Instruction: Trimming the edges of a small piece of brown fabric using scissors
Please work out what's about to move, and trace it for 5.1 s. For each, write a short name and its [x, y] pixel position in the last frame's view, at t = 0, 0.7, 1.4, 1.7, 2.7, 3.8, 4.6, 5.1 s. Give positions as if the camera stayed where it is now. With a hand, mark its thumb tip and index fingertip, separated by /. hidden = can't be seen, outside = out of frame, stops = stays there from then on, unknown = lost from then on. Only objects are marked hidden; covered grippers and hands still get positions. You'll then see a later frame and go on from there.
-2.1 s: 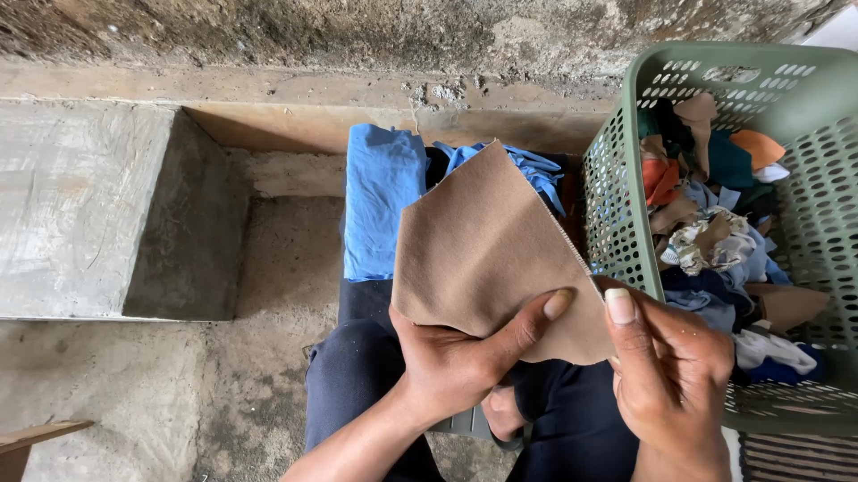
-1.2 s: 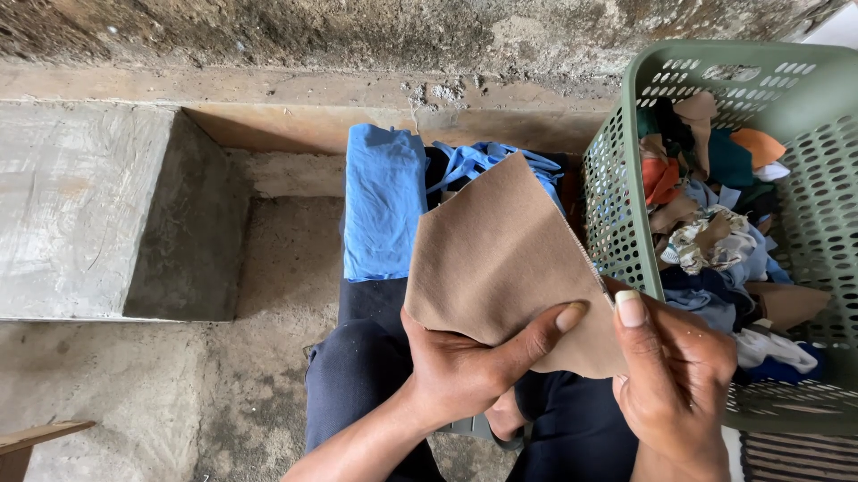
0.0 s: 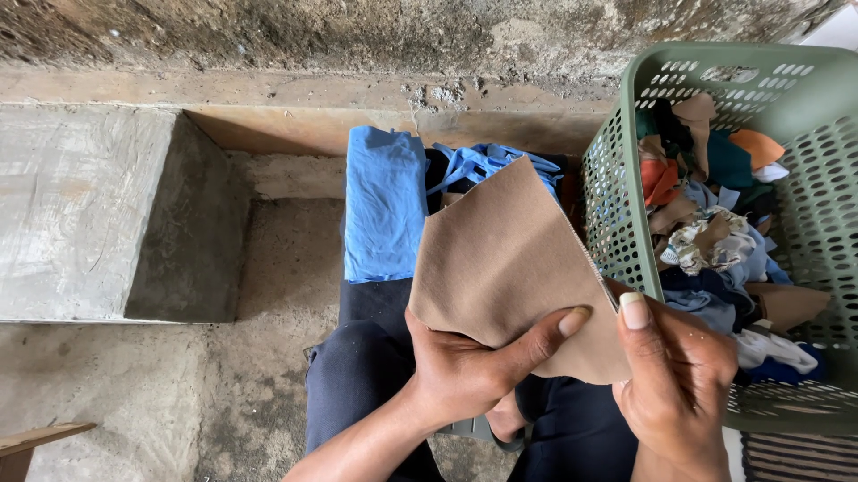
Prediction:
brown fabric piece: [511, 269] [514, 272] [518, 272] [521, 274] [526, 276] [535, 280] [538, 283] [542, 285]
small metal scissors: [613, 297] [612, 296] [615, 298] [617, 297] [620, 294] [625, 293] stops
left hand: [567, 315]/[522, 312] [567, 318]/[528, 297] [571, 319]/[524, 332] [571, 321]/[531, 292] [580, 327]/[528, 331] [594, 341]/[532, 375] [595, 345]/[535, 360] [593, 344]/[542, 349]
right hand: [631, 305]/[592, 302] [634, 301]/[600, 319] [636, 305]/[600, 303] [636, 304]/[622, 357] [637, 299]/[631, 359] [646, 299]/[626, 350] [649, 300]/[655, 369] [651, 300]/[642, 362]

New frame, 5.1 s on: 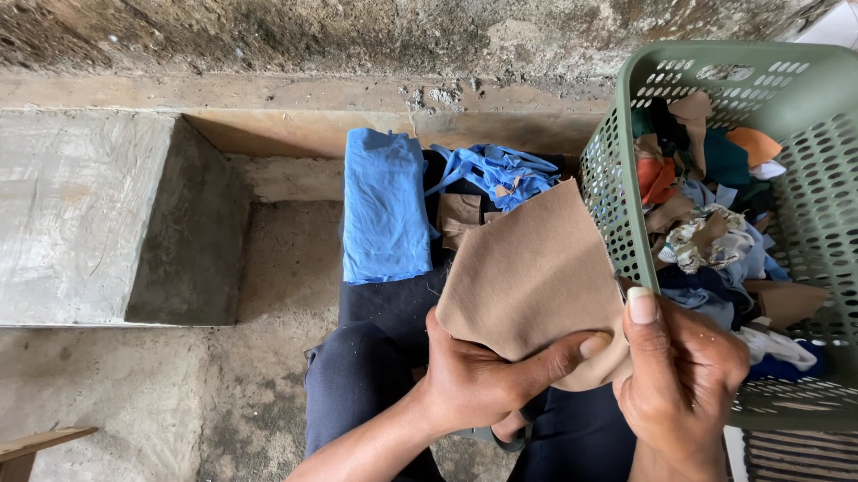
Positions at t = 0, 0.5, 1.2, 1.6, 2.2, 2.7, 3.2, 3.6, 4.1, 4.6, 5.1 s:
brown fabric piece: [535, 284] [538, 283] [543, 285] [535, 283] [518, 278] [511, 263] [494, 255] [480, 257] [480, 261] [487, 259] [483, 244]
small metal scissors: [622, 291] [625, 291] [627, 290] [635, 315] [611, 315] [622, 273] [562, 260] [544, 259] [543, 260] [560, 252] [565, 250]
left hand: [585, 342]/[535, 347] [582, 340]/[543, 311] [587, 346]/[539, 354] [582, 337]/[542, 320] [546, 307]/[543, 238] [540, 275]/[458, 306] [523, 264]/[441, 303] [510, 265]/[431, 308] [513, 271]/[438, 311] [515, 270]/[454, 312] [498, 238]/[432, 290]
right hand: [642, 298]/[635, 359] [645, 297]/[649, 372] [645, 294]/[655, 371] [662, 304]/[615, 337] [571, 305]/[574, 311] [610, 283]/[582, 271] [581, 270]/[557, 256] [558, 264]/[559, 316] [555, 267]/[567, 326] [577, 258]/[562, 311] [578, 240]/[537, 224]

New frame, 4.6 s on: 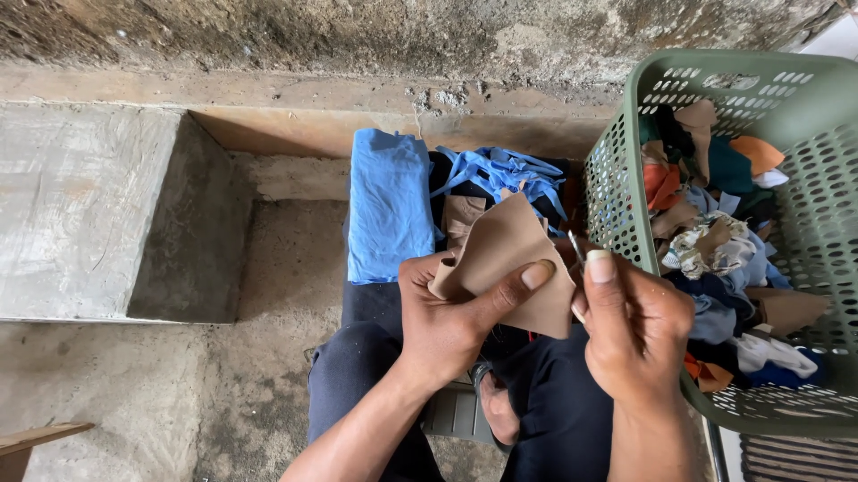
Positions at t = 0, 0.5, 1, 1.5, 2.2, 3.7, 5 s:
brown fabric piece: [509, 260] [503, 245] [506, 257] [505, 260] [495, 248] [503, 252] [501, 255]
small metal scissors: [579, 254] [583, 253] [563, 264] [558, 264] [563, 245] hidden hidden
left hand: [538, 272]/[475, 313] [519, 240]/[451, 290] [530, 256]/[496, 307] [525, 257]/[452, 309] [517, 249]/[484, 299] [520, 224]/[514, 254] [522, 225]/[515, 261]
right hand: [597, 262]/[580, 314] [597, 243]/[554, 227] [579, 257]/[558, 321] [570, 259]/[572, 325] [582, 237]/[554, 297] [527, 317]/[541, 303] [584, 364]/[585, 371]

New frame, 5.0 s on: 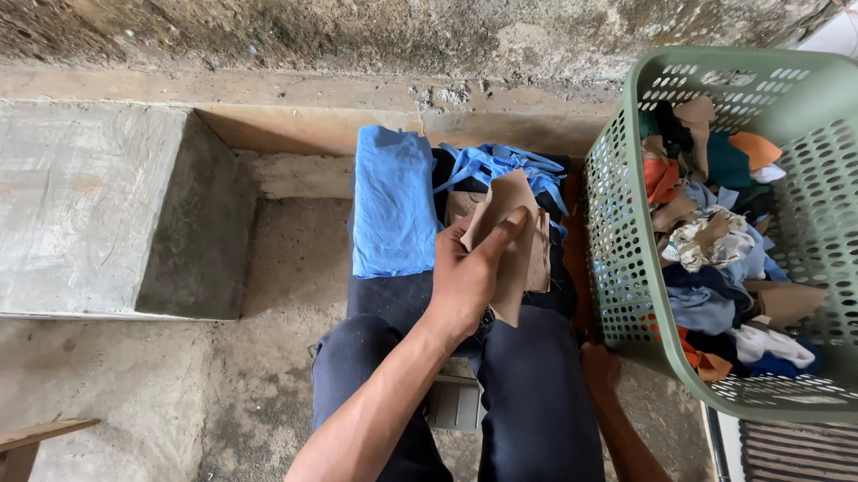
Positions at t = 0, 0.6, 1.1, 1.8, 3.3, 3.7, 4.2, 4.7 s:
brown fabric piece: [504, 236] [500, 228] [500, 225] [527, 230] [549, 268] stops
small metal scissors: hidden hidden hidden [617, 210] [582, 240] stops
left hand: [524, 207]/[518, 241] [517, 207]/[517, 230] [515, 202]/[511, 232] [543, 218]/[523, 250] [564, 224]/[511, 269] [563, 224]/[510, 273] stops
right hand: [585, 355]/[585, 362] [587, 325]/[583, 324] [525, 245]/[515, 255] [572, 234]/[570, 220] [584, 261]/[576, 233] stops

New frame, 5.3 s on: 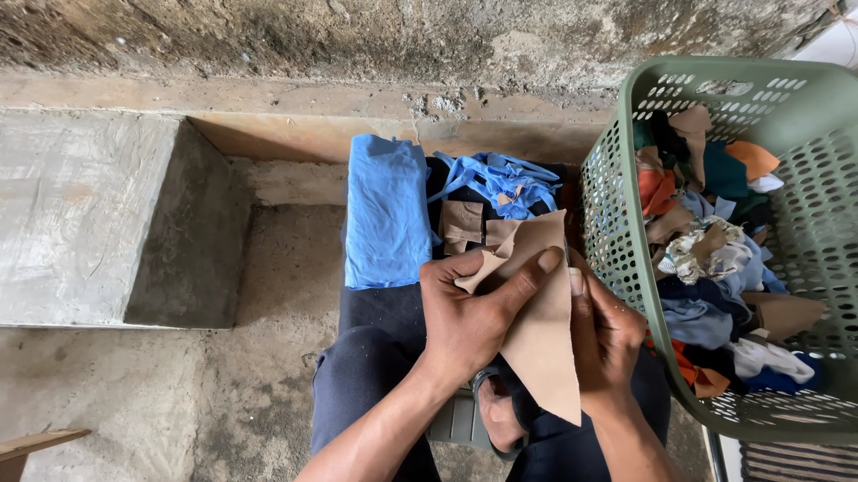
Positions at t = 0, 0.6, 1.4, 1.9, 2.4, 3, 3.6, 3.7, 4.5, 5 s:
brown fabric piece: [535, 301] [536, 295] [534, 296] [534, 295] [519, 269] [514, 247] [481, 224] [466, 219] [429, 210] [438, 215]
small metal scissors: [568, 261] [572, 257] [569, 262] [576, 255] [598, 292] [624, 268] [611, 286] [611, 284] [557, 268] [550, 277]
left hand: [548, 253]/[493, 307] [547, 253]/[488, 304] [547, 253]/[480, 307] [547, 253]/[479, 307] [510, 232]/[484, 285] [533, 278]/[493, 293] [534, 271]/[540, 268] [521, 253]/[519, 257] [526, 268]/[517, 240] [532, 280]/[514, 249]
right hand: [574, 287]/[567, 258] [578, 290]/[564, 257] [575, 291]/[566, 264] [583, 281]/[560, 262] [554, 289]/[556, 282] [584, 282]/[580, 268] [549, 286]/[565, 314] [550, 284]/[553, 281] [570, 289]/[545, 316] [565, 299]/[551, 337]

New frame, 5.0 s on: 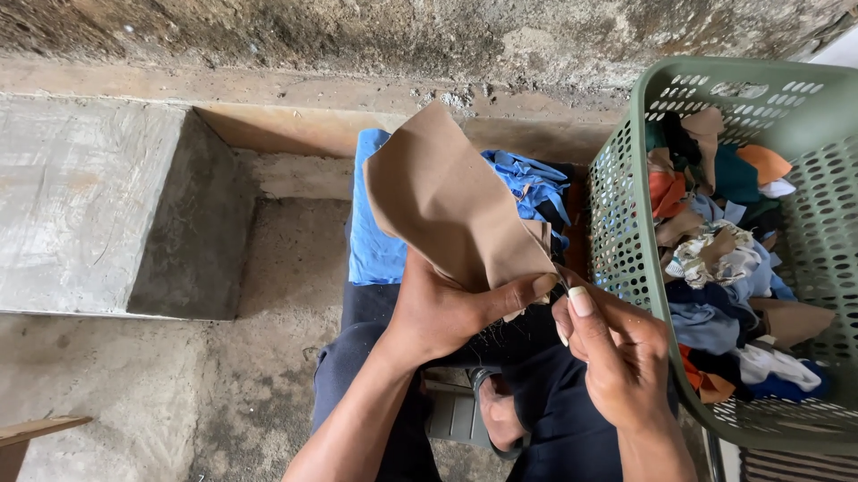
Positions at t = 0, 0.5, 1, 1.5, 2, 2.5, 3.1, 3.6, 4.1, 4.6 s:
brown fabric piece: [452, 212] [461, 215] [469, 219] [460, 224] [457, 226] [457, 225] [455, 228] [455, 230] [461, 228] [467, 248]
small metal scissors: [563, 278] [570, 284] [577, 284] [584, 316] [586, 320] [589, 320] [589, 321] [590, 319] [597, 311] [594, 319]
left hand: [547, 281]/[529, 249] [550, 288]/[534, 247] [563, 300]/[536, 277] [559, 313]/[539, 270] [558, 317]/[535, 254] [562, 319]/[543, 246] [565, 321]/[539, 254] [561, 321]/[535, 254] [561, 308]/[540, 241] [569, 328]/[553, 262]
right hand: [578, 301]/[562, 339] [590, 304]/[585, 353] [598, 306]/[589, 361] [599, 329]/[579, 292] [599, 332]/[588, 297] [600, 335]/[592, 306] [602, 337]/[596, 310] [601, 335]/[599, 311] [613, 328]/[603, 296] [610, 336]/[594, 306]

